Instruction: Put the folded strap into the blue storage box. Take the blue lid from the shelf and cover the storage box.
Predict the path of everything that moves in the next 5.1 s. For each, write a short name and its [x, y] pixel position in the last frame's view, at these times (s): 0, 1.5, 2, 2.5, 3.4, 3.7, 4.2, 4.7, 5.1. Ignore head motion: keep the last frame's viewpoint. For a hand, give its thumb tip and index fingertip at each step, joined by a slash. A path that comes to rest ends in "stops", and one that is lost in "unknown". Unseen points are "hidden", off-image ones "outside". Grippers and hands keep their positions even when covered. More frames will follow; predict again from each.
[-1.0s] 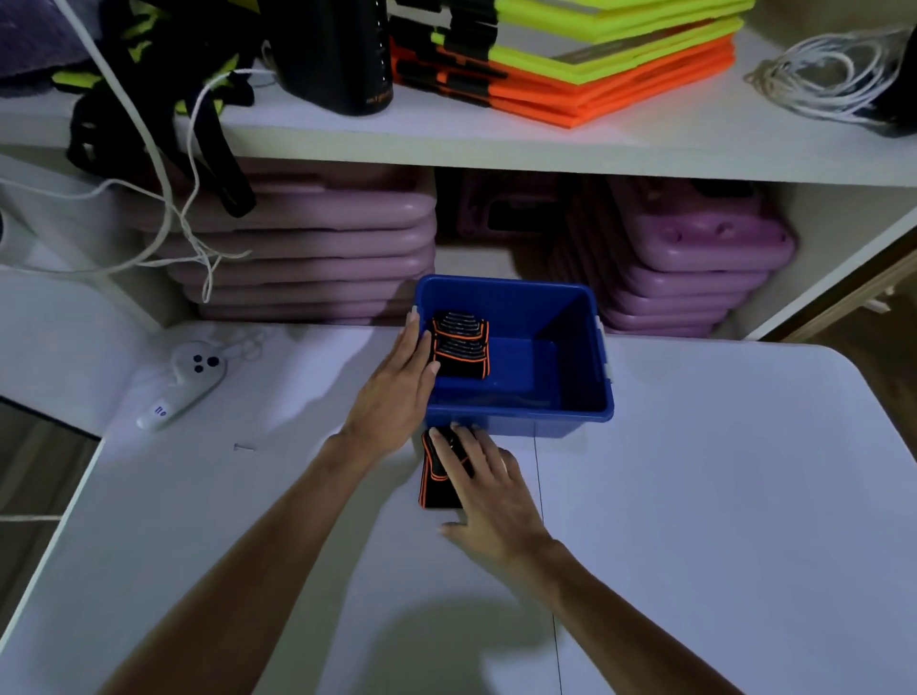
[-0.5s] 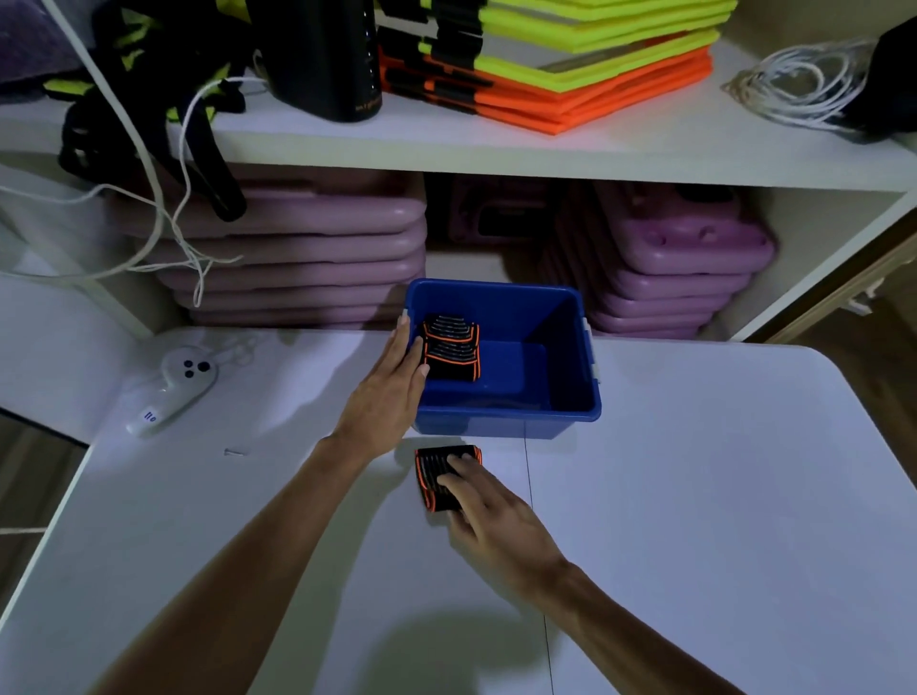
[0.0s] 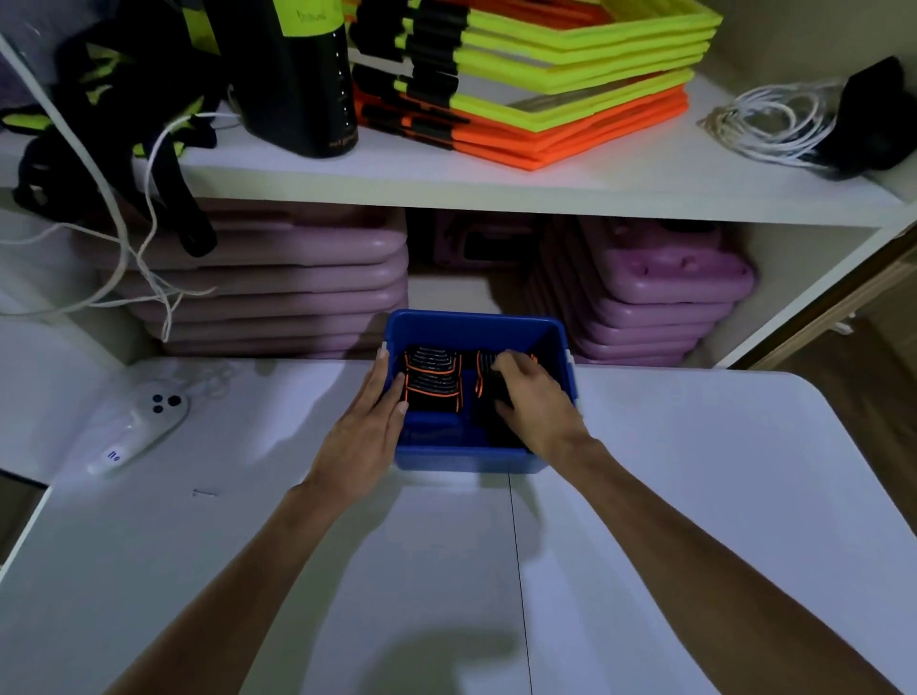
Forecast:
folded black strap with orange trim: [500, 384] hidden hidden hidden hidden [541, 419] hidden hidden hidden
blue lid with black handle: hidden hidden hidden hidden outside [527, 270] [473, 392] [474, 375] [472, 381]

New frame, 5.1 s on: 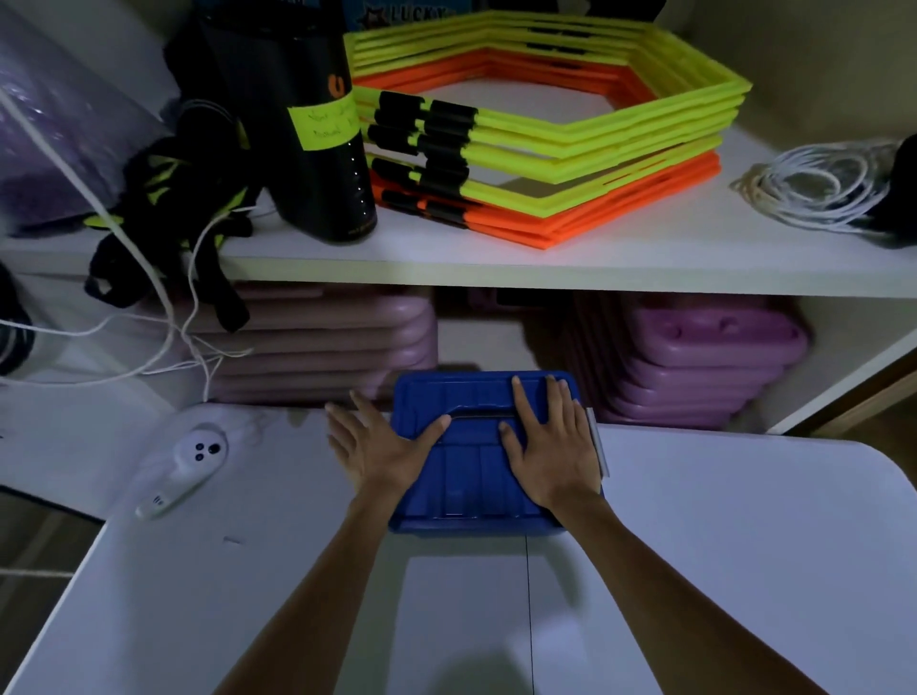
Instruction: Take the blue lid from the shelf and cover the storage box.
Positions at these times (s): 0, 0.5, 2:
left hand: [446, 414]/[355, 390] [449, 419]/[392, 403] [466, 431]/[436, 390]
right hand: [507, 423]/[524, 375] [512, 422]/[529, 379] [527, 427]/[544, 386]

